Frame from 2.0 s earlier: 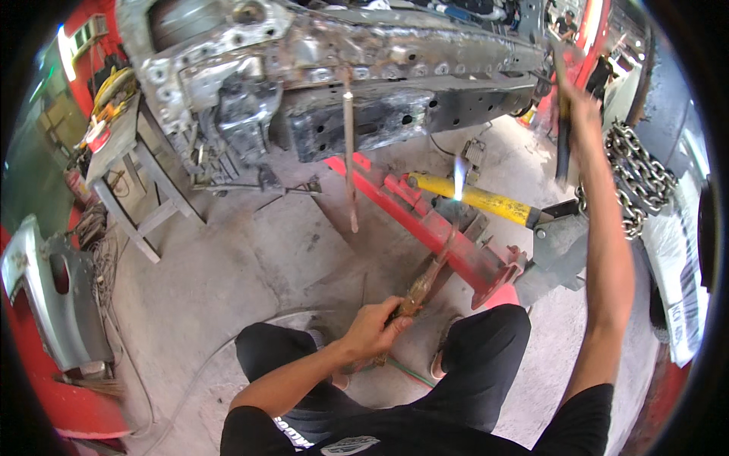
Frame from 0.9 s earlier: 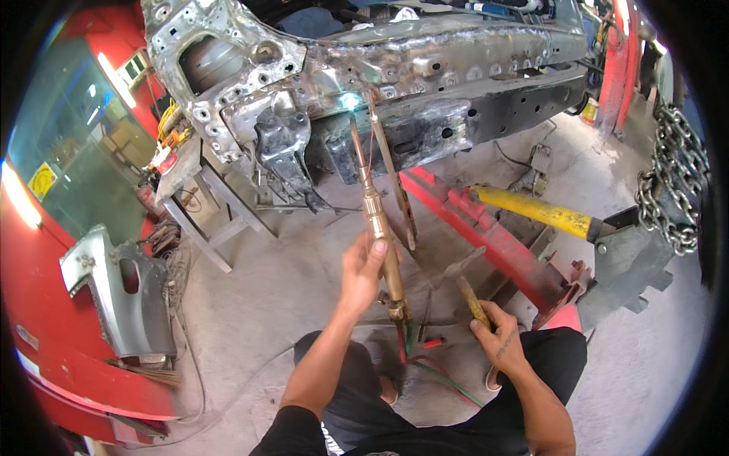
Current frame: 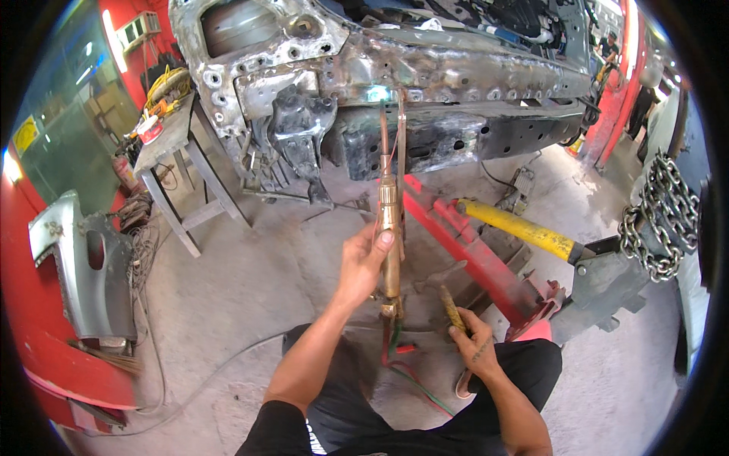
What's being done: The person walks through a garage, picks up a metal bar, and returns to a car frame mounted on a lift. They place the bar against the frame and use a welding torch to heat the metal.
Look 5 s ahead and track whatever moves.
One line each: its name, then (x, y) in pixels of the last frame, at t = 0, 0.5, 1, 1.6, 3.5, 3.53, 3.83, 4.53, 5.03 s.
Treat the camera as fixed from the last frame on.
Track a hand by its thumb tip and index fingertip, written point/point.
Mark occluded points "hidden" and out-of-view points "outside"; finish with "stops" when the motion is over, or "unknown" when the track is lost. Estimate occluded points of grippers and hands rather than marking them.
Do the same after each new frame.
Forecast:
brass welding torch: (388, 214) (394, 219) (382, 234) (400, 231) (433, 229) (432, 229) (434, 224) (430, 222) (423, 216)
hammer with yellowish handle: (453, 311) (453, 304) (449, 361) hidden hidden hidden hidden hidden hidden
thin copper filler wire: (393, 150) hidden hidden (407, 155) (416, 269) (416, 269) (418, 262) (410, 228) (416, 203)
left hand: (391, 232)/(398, 234) (395, 231)/(399, 237) (391, 242)/(392, 241) (405, 255)/(406, 258) (421, 315)/(428, 301) (421, 315)/(428, 302) (422, 311)/(430, 297) (419, 255)/(425, 230) (430, 250)/(425, 220)
right hand: (453, 330)/(455, 314) (454, 326)/(464, 294) (439, 357)/(440, 343) (417, 339)/(423, 310) (437, 316)/(448, 275) (437, 316)/(448, 275) (438, 309)/(448, 270) (433, 310)/(446, 271) (424, 311)/(436, 270)

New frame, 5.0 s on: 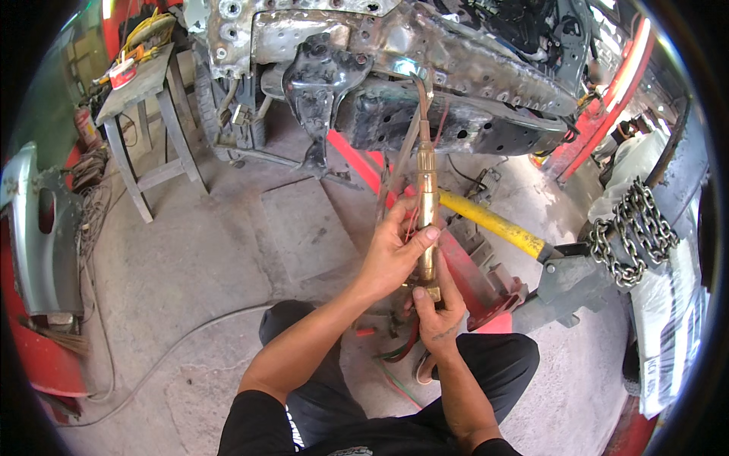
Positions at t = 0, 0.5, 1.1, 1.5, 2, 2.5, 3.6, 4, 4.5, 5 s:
brass welding torch: (427, 196) (415, 217) (397, 208) (397, 203) (394, 197) (401, 198) stops
hammer with yellowish handle: hidden (444, 304) (403, 335) (400, 340) (387, 362) (456, 317) (474, 273) (477, 271) stops
thin copper filler wire: (424, 182) (401, 215) (416, 169) (416, 166) (412, 159) (425, 144) stops
left hand: (436, 230)/(428, 201) (423, 233)/(415, 214) (404, 250)/(394, 224) (403, 246)/(394, 219) (400, 235)/(391, 211) (405, 235)/(401, 212) (409, 228)/(403, 202) stops
right hand: (418, 292)/(432, 252) (440, 298)/(441, 288) (411, 342)/(412, 332) (405, 335)/(409, 329) (387, 363)/(387, 356) (451, 320)/(450, 316) (469, 279)/(470, 265) (473, 275)/(476, 259) stops

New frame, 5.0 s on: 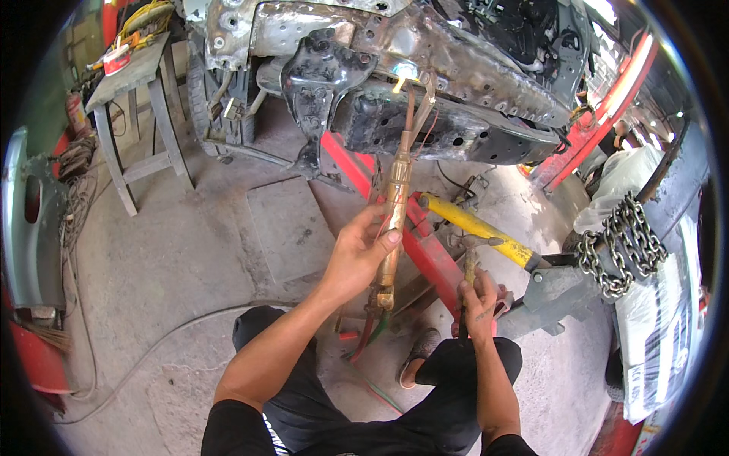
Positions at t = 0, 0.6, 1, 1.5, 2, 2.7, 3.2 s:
brass welding torch: (396, 198) (399, 197) (397, 194) (404, 190) (402, 190) (398, 209) (380, 264)
hammer with yellowish handle: (469, 277) (478, 267) (511, 209) (516, 191) (509, 125) (514, 140) (476, 113)
thin copper filler wire: (418, 153) (421, 152) (420, 148) (424, 146) (421, 145) (418, 155) (406, 216)
left hand: (400, 233)/(396, 209) (400, 233)/(397, 210) (400, 231)/(398, 208) (406, 226)/(404, 201) (404, 226)/(404, 204) (397, 249)/(393, 222) (375, 300)/(372, 272)
right hand: (465, 282)/(467, 268) (474, 274)/(481, 258) (503, 219)/(511, 200) (506, 192)/(513, 173) (506, 143)/(512, 128) (507, 140)/(504, 125) (477, 123)/(474, 110)

